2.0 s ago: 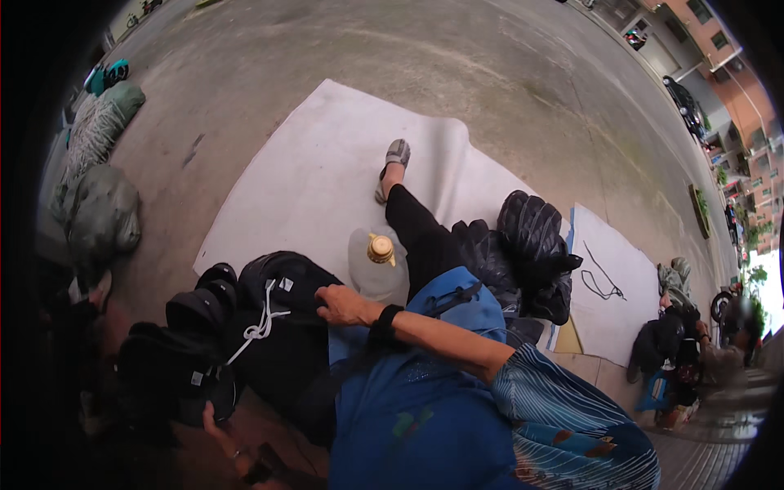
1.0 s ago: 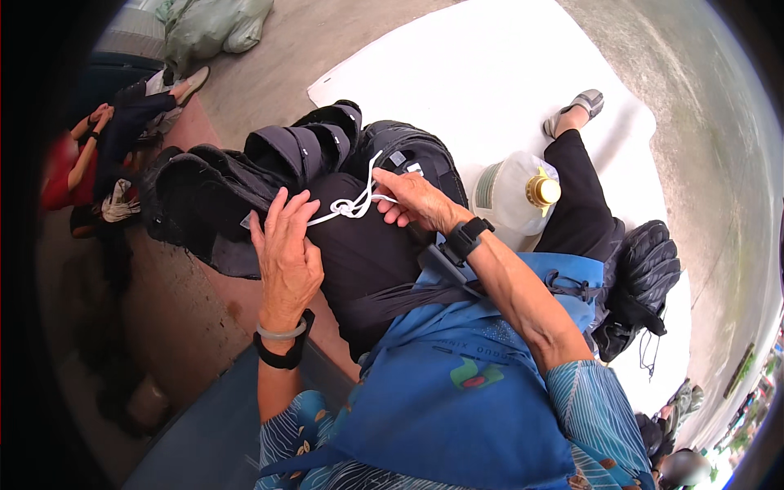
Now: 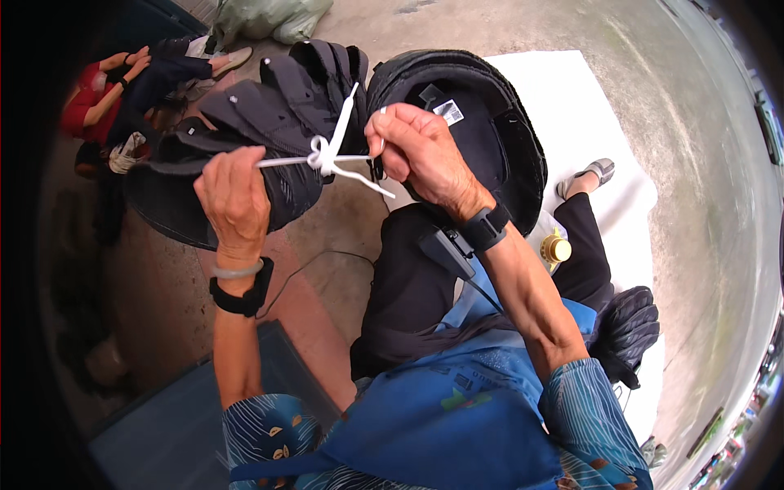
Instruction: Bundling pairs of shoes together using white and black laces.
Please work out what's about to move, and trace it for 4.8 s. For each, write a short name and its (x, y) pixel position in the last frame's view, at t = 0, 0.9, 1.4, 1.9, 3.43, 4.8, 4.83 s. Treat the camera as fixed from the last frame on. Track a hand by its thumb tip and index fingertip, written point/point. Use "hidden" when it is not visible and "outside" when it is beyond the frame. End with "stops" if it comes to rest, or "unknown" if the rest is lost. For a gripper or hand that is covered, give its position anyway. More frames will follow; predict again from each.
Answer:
bundle of black shoe uppers with white lace: (337, 122) (430, 163) (460, 161) (451, 160) (441, 160) (432, 163) (432, 161)
left hand: (260, 163)/(266, 149) (389, 134)/(385, 134) (487, 125)/(466, 110) (451, 113)/(434, 111) (422, 128)/(421, 132) (393, 133)/(379, 110) (394, 136)/(379, 108)
right hand: (385, 120)/(377, 137) (506, 176)/(492, 178) (497, 151)/(480, 163) (499, 169)/(490, 169) (484, 209)/(482, 208) (476, 217)/(470, 224) (478, 218)/(472, 224)

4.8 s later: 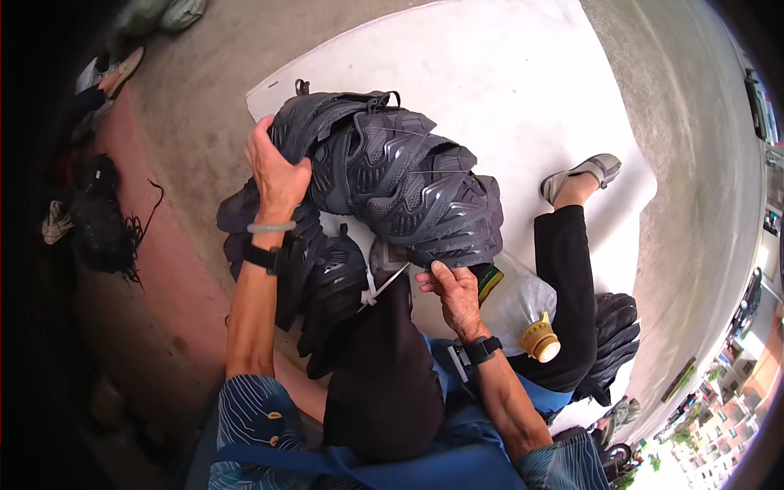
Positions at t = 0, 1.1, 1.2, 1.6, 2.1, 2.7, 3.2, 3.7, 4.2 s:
bundle of black shoe uppers with white lace: (361, 190) (332, 188) (336, 187) (365, 211) (417, 179) (403, 193) (426, 156) (404, 178) (413, 180)
left hand: (300, 154)/(270, 117) (373, 287)/(368, 275) (380, 291)/(371, 283) (342, 142)/(337, 176) (439, 210)/(452, 206) (417, 141)/(434, 138) (448, 201)/(470, 173) (438, 251)/(444, 233) (458, 235)/(455, 234)
right hand: (434, 265)/(426, 269) (395, 281)/(391, 279) (398, 285)/(396, 282) (446, 267)/(442, 250) (483, 255)/(487, 206) (459, 350)/(469, 349) (485, 207)/(495, 175) (485, 240)/(475, 262) (526, 249)/(515, 264)

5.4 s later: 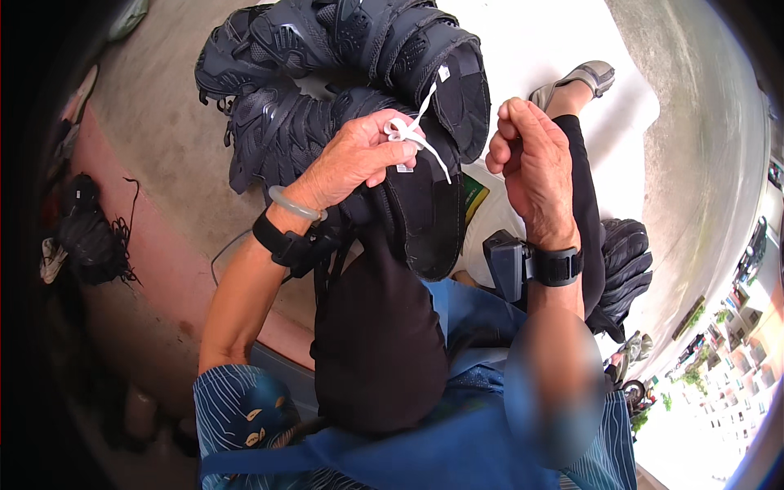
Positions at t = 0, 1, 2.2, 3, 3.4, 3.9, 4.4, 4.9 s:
bundle of black shoe uppers with white lace: (349, 104) (357, 107) (350, 102) (352, 83) (383, 74) (351, 69) (329, 79) (332, 86)
left hand: (410, 148)/(421, 140) (412, 115)/(427, 138) (392, 109)/(396, 120) (340, 76)/(369, 120) (375, 42)/(381, 81) (421, 119)/(425, 101) (430, 112)/(431, 102) (406, 95)/(414, 110)
right hand: (508, 103)/(495, 112) (622, 139)/(603, 130) (432, 136)/(424, 148) (479, 80)/(465, 84) (407, 101)/(399, 108) (444, 92)/(427, 104) (480, 61)/(461, 57) (475, 84)/(463, 64)

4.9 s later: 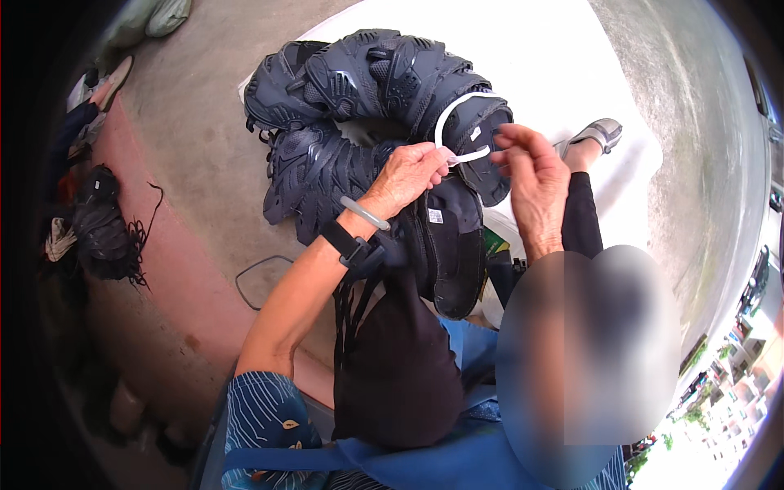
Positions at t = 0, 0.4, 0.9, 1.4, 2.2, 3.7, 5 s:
bundle of black shoe uppers with white lace: (380, 135) (386, 132) (362, 136) (385, 133) (405, 140) (395, 143) (476, 166)
left hand: (447, 152)/(451, 166) (453, 152)/(459, 161) (470, 171)/(472, 168) (449, 158)/(446, 152) (446, 155)/(450, 145) (450, 171)/(439, 166) (440, 151)/(423, 138)
right hand: (510, 150)/(501, 131) (474, 166)/(470, 163) (495, 171)/(490, 160) (459, 165)/(460, 163) (455, 159)/(449, 158) (481, 141)/(483, 137) (482, 160)/(493, 156)

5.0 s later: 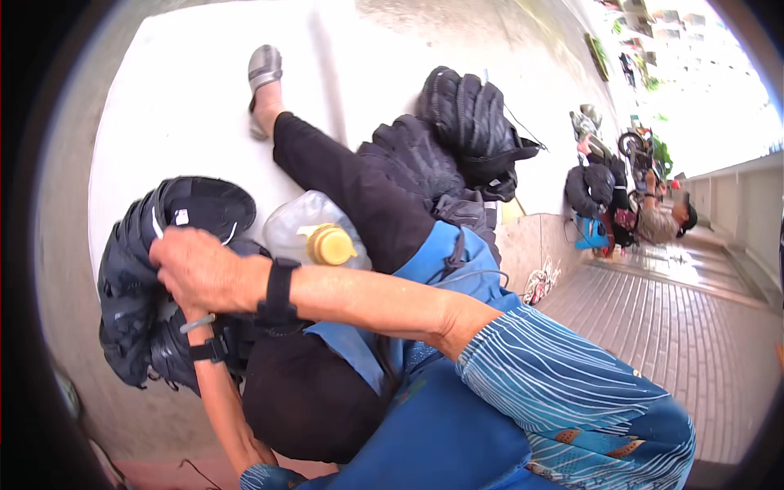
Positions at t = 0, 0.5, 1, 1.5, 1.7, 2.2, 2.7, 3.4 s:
bundle of black shoe uppers with white lace: (172, 282) (191, 274) (181, 104) (174, 75) (122, 125) (328, 46) stops
bundle of dark gray shoe uppers: (472, 122) (472, 122) (472, 122) (472, 122) (472, 122) (472, 122) (475, 130) (550, 128)
left hand: (197, 255)/(188, 259) (145, 277)/(155, 281) unknown
right hand: (167, 278)/(168, 264) (416, 160)/(404, 157) (496, 147)/(484, 145) (504, 168)/(495, 167) (504, 183)/(497, 181) (521, 203)/(517, 202) (496, 148)/(502, 155) (594, 126)/(588, 126)

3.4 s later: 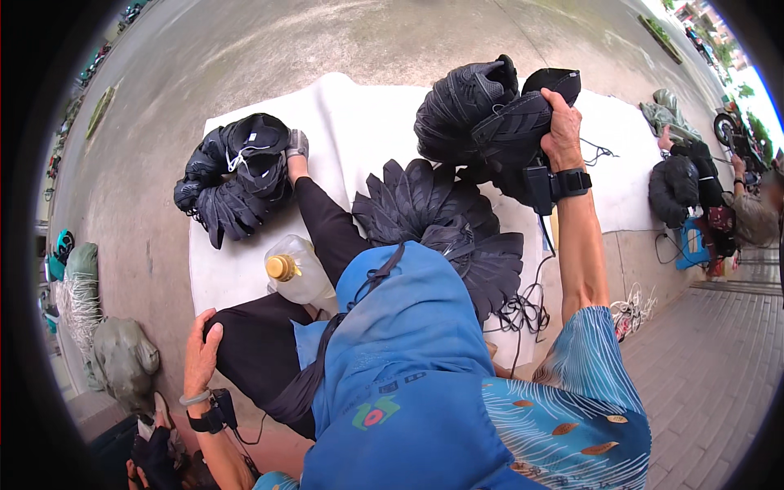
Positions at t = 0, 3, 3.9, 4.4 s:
bundle of dark gray shoe uppers: (496, 120) (240, 196) (237, 248) (249, 230)
left hand: (218, 325)/(215, 311) (191, 232)/(201, 226) (202, 344)/(202, 336) (223, 273)/(225, 288)
right hand: (543, 91)/(539, 94) (306, 137)/(312, 144) (218, 220)/(233, 210) (308, 175)/(325, 181)

